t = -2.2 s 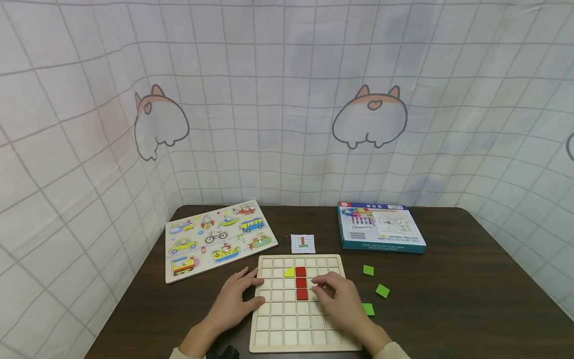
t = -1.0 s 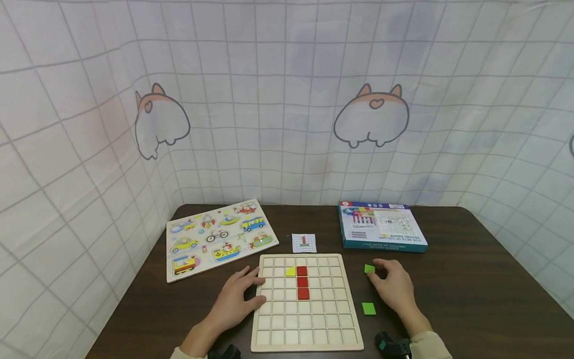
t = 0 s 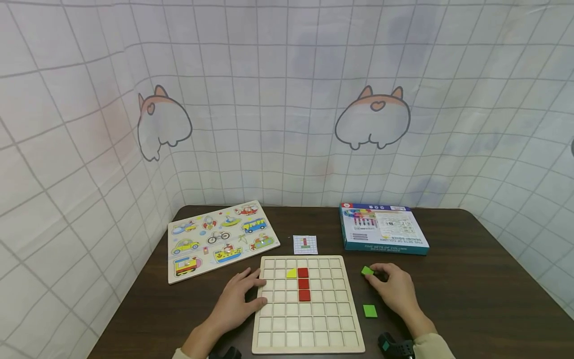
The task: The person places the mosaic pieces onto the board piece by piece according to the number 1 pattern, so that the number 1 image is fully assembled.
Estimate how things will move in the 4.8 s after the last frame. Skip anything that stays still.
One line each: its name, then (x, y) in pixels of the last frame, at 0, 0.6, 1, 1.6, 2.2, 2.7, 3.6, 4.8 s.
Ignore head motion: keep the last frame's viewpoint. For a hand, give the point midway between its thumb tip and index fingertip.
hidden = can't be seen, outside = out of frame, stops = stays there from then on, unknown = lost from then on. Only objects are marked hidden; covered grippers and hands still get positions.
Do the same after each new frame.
green square mosaic tile: (367, 271) (345, 272) (329, 283) (306, 300) (298, 307) (295, 308) stops
right hand: (365, 267) (342, 269) (325, 279) (304, 297) (296, 303) (293, 304) (292, 302) (331, 277)

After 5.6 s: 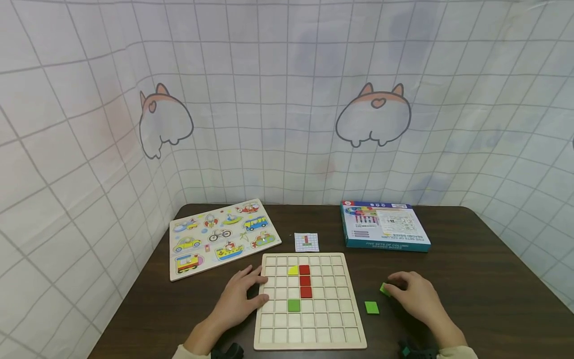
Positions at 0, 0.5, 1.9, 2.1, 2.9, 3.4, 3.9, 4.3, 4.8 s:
green square mosaic tile: (385, 289) (386, 288) (344, 287) (335, 291) (312, 304) (308, 305) stops
right hand: (381, 280) (384, 287) (342, 286) (334, 291) (313, 302) (309, 302) stops

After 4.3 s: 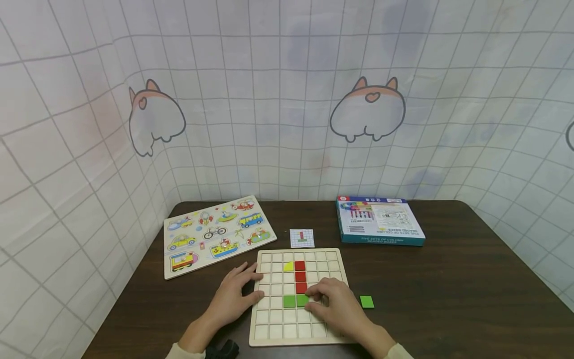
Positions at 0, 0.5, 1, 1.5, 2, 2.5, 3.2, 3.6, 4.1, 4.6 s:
green square mosaic tile: (367, 302) (367, 302) (367, 302) (367, 302) (367, 302) (367, 302) (366, 298) (365, 295) (354, 288) (346, 288)
right hand: (304, 297) (303, 295) (314, 285) (346, 275) (363, 286) (365, 297) (364, 295) (362, 292) (351, 285) (344, 284)

